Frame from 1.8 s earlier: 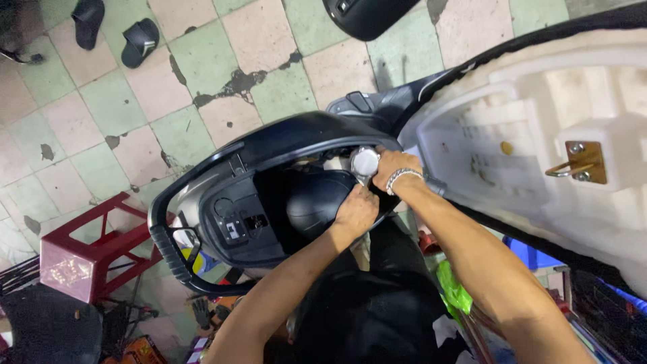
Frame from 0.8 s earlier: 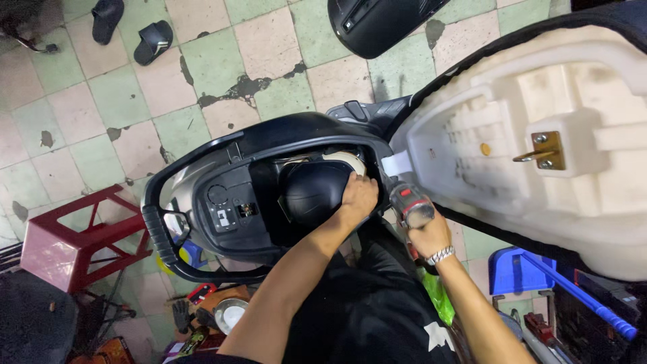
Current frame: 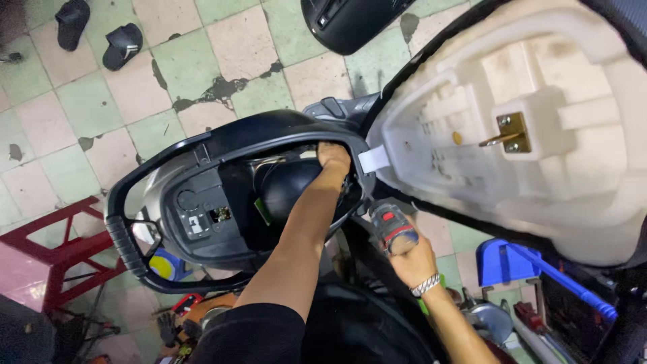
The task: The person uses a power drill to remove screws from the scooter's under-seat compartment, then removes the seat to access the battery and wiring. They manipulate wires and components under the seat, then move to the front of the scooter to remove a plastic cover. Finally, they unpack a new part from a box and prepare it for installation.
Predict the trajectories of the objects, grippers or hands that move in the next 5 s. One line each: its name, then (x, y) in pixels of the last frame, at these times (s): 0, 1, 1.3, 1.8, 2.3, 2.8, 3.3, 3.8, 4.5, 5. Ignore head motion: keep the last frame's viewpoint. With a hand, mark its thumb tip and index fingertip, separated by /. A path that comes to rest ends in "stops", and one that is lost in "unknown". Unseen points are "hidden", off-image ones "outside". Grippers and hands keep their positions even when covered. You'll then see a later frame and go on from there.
grey and red cordless drill: (393, 226) (353, 243) (252, 297) (192, 284) (177, 284) (149, 282) (150, 288) (165, 278) (176, 256) (166, 266)
left hand: (344, 147)/(337, 135) (340, 162)/(342, 143) (192, 223)/(199, 221) (190, 253)/(199, 245) (184, 253)/(194, 247) (167, 261)/(156, 249) (182, 244)/(175, 240) (181, 237)/(182, 236) (166, 241)/(164, 239) (177, 232)/(162, 239)
right hand: (381, 242)/(392, 216) (336, 259)/(336, 244) (251, 315)/(242, 282) (209, 295)/(189, 259) (192, 298)/(177, 262) (161, 289)/(153, 255) (162, 297)/(158, 261) (180, 293)/(172, 248) (186, 268)/(177, 235) (178, 277)/(167, 237)

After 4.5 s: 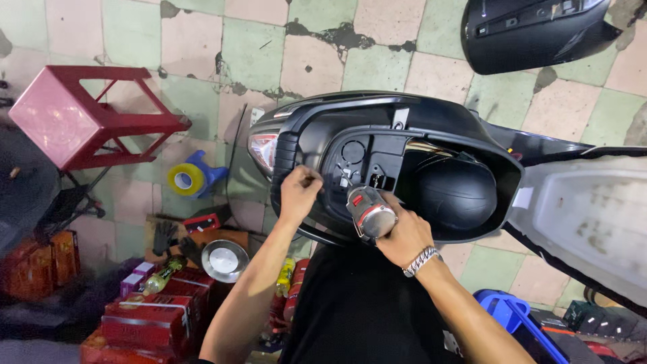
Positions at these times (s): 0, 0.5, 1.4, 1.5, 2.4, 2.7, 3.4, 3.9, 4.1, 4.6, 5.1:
grey and red cordless drill: (371, 212) (359, 217) (342, 209) (341, 209) (381, 232) (432, 268) (501, 307) (488, 247) (480, 231) hidden hidden
black scooter seat with storage bucket: (591, 217) (591, 217) (591, 217) (591, 217) (591, 217) (591, 217) (591, 217) (591, 217) (591, 217) outside outside
left hand: (320, 182)/(317, 179) (341, 180)/(322, 178) (336, 169)/(336, 166) (337, 169)/(335, 166) (340, 178)/(338, 164) (373, 190)/(375, 190) (473, 242)/(467, 245) (462, 200)/(458, 198) (446, 214)/(444, 210) (446, 274)/(446, 268) (326, 184)/(311, 175)
right hand: (380, 229)/(380, 192) (373, 235)/(371, 189) (361, 226)/(360, 182) (361, 226)/(360, 186) (396, 255)/(398, 208) (436, 288)/(447, 244) (493, 330)/(515, 312) (485, 257)/(501, 245) (473, 225)/(487, 217) (546, 268)/(584, 267) (617, 305)/outside

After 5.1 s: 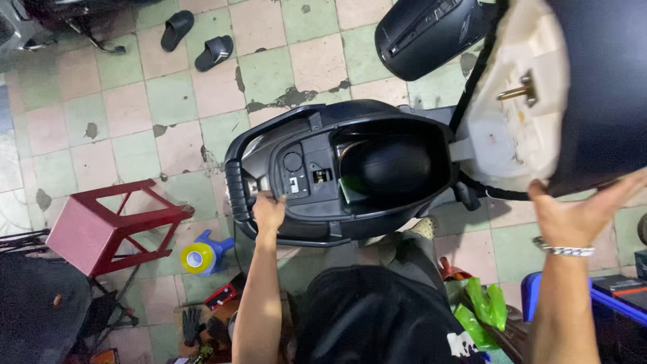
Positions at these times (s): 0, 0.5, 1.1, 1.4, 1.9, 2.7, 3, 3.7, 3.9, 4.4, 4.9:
black scooter seat with storage bucket: (556, 96) (429, 107) (369, 161) (373, 168) (380, 172) (344, 155) (334, 151) stops
orange cable with white connector: hidden hidden hidden hidden hidden (350, 167) (362, 160) (350, 153) (352, 153) (342, 154) (331, 155)
left hand: (284, 197)/(270, 194) (287, 200)/(279, 199) (276, 192)/(273, 196) (270, 201)/(274, 200) (270, 209)/(266, 203) (341, 210)/(312, 186) (304, 195)/(304, 198) (303, 200)/(306, 188) (306, 197)/(309, 190) (299, 195)/(305, 192) (290, 189)/(293, 183)
right hand: (537, 184)/(638, 169) (431, 198)/(492, 176) (359, 239)/(359, 210) (528, 141)/(506, 139) (534, 132)/(510, 135) (320, 184)/(331, 173) (330, 180)/(336, 185) (324, 183)/(337, 186) (321, 186)/(337, 180) (310, 188)/(328, 180) (295, 175)/(304, 172)

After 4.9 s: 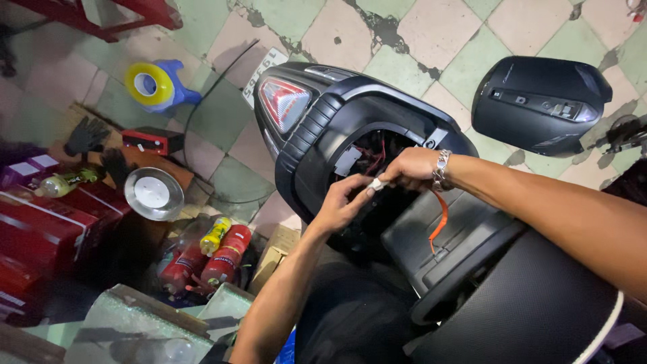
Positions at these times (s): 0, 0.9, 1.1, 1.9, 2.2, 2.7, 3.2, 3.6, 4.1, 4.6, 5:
black scooter seat with storage bucket: (536, 303) (536, 303) (536, 303) (531, 312) (565, 352) (536, 324) (535, 310) (553, 271) outside outside outside
left hand: (372, 194)/(376, 185) (375, 200)/(382, 194) (372, 188)/(375, 180) (425, 247)/(408, 204) (448, 289)/(416, 212) (491, 339)/(445, 222) (466, 301)/(434, 215) (400, 184)/(394, 98) outside outside outside
right hand: (382, 178)/(395, 188) (387, 187)/(404, 193) (384, 173)/(402, 180) (417, 122)/(426, 126) outside (492, 334)/(460, 292) (472, 321)/(451, 286) (465, 346)/(453, 313) (521, 97)/(494, 91) outside outside

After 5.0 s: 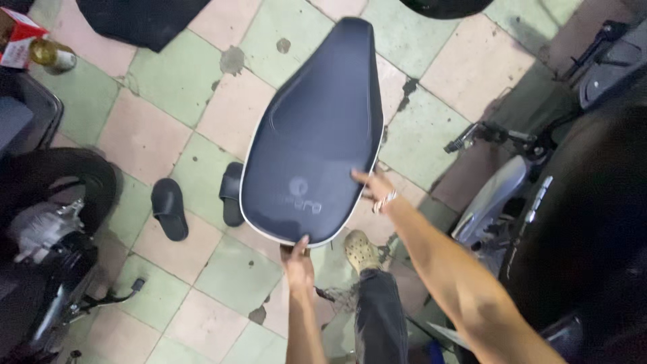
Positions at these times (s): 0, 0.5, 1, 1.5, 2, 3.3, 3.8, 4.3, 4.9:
black scooter seat with storage bucket: (315, 142) (335, 223) stops
left hand: (302, 240)/(290, 233) (290, 270)/(293, 259) (381, 82)/(381, 75) outside unknown
right hand: (353, 172)/(361, 161) (380, 239)/(379, 226) (501, 11)/(480, 9) outside outside outside outside outside/(639, 276) (616, 254)/(589, 254)

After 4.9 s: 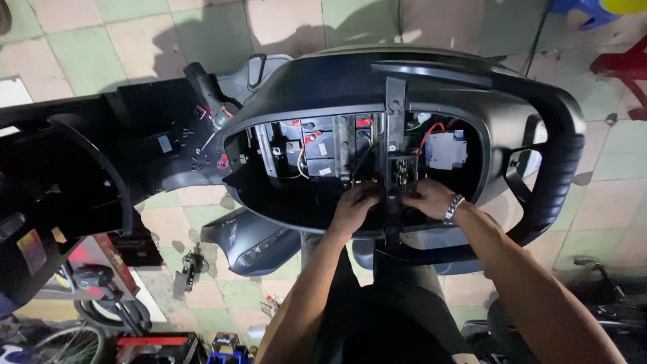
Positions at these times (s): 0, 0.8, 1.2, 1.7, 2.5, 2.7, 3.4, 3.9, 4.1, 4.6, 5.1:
left hand: (377, 198)/(380, 188) (371, 197)/(375, 189) (369, 195)/(373, 186) (371, 192)/(375, 185) (382, 173)/(386, 166) (375, 190)/(377, 183) (382, 196)/(382, 186) (380, 195)/(380, 185) stops
right hand: (405, 202)/(411, 200) (382, 196)/(397, 198) (402, 205)/(396, 205) (405, 192)/(407, 184) (407, 189)/(405, 187) (403, 188)/(403, 182) (403, 199)/(399, 190) (401, 195)/(401, 186) (400, 194)/(402, 185) (403, 192)/(403, 189) (406, 191)/(407, 187)

